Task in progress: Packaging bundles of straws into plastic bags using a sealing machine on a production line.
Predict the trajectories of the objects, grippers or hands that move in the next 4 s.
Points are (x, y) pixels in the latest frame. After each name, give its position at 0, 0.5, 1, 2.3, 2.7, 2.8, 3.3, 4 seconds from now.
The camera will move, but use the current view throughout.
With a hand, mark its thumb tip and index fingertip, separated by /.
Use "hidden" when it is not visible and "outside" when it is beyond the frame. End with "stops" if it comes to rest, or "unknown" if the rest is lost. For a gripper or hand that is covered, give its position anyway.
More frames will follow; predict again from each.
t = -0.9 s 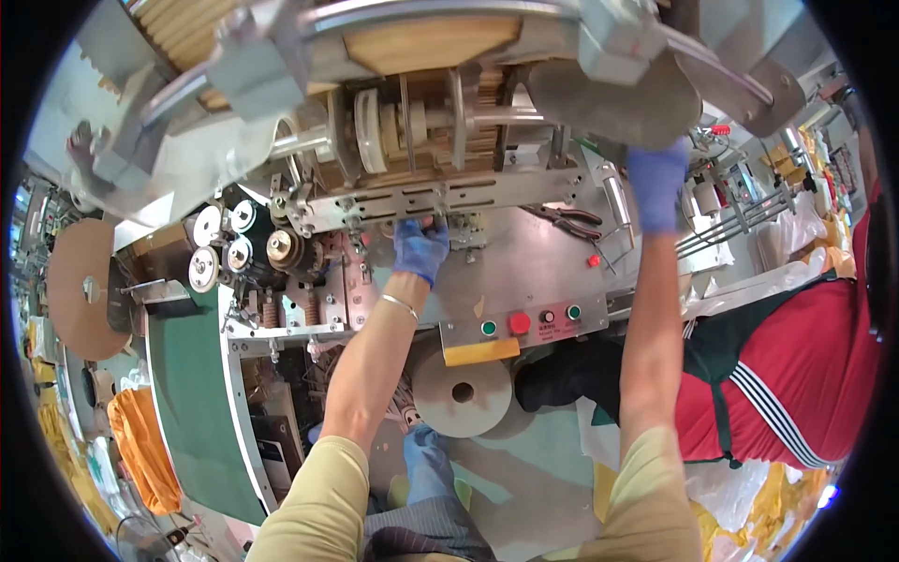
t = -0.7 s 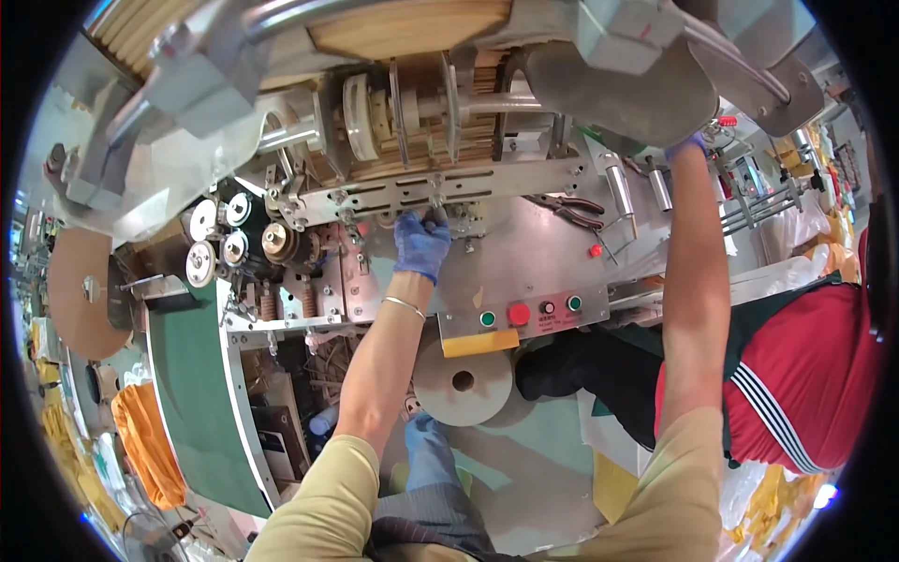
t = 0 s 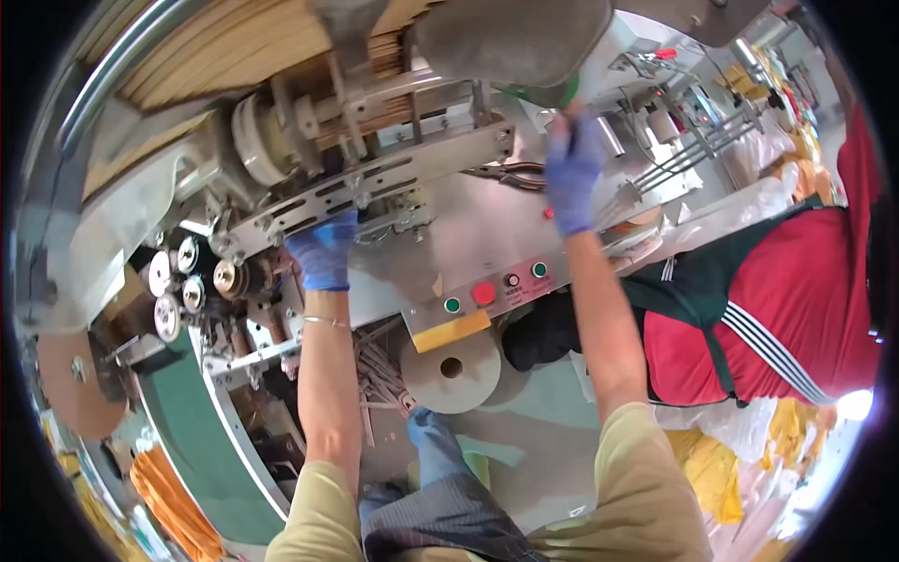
hex key tool with red grip: (549, 214) (574, 209) (361, 289) hidden hidden hidden hidden hidden
left hand: (289, 202)/(304, 175) (299, 194)/(320, 165) (323, 200)/(344, 183) (431, 422)/(441, 431) (634, 447)/(628, 451) (648, 448)/(642, 447) (679, 546)/(676, 540) outside
right hand: (554, 121)/(570, 102) (561, 220)/(571, 215) (363, 252)/(357, 276) unknown

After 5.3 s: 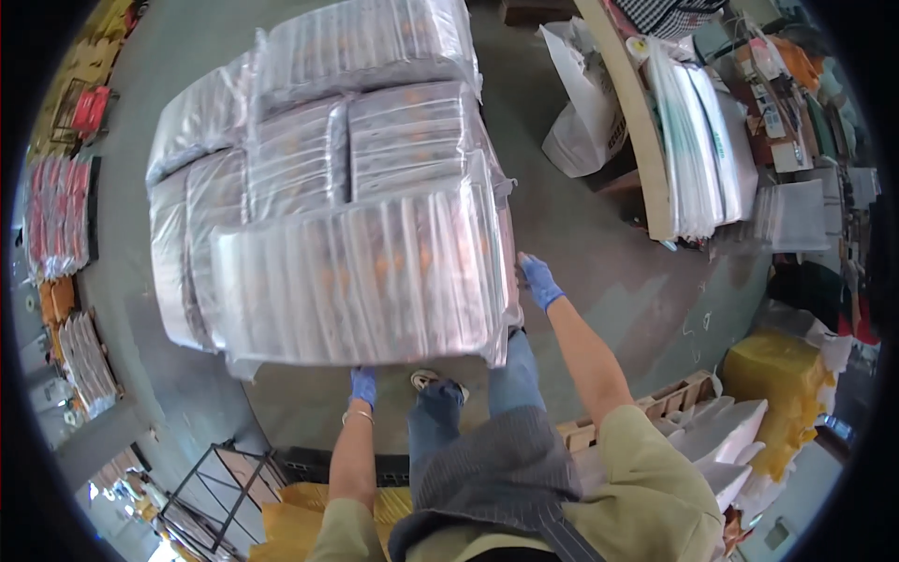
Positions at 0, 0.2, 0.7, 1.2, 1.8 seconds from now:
large plastic-wrapped bundle of bags: (362, 281) (362, 281) (403, 289) (412, 275) (420, 256)
right hand: (521, 252)/(518, 259) (503, 157)/(503, 154) (467, 63)/(471, 65) (473, 58)/(478, 59) (475, 48)/(481, 47)

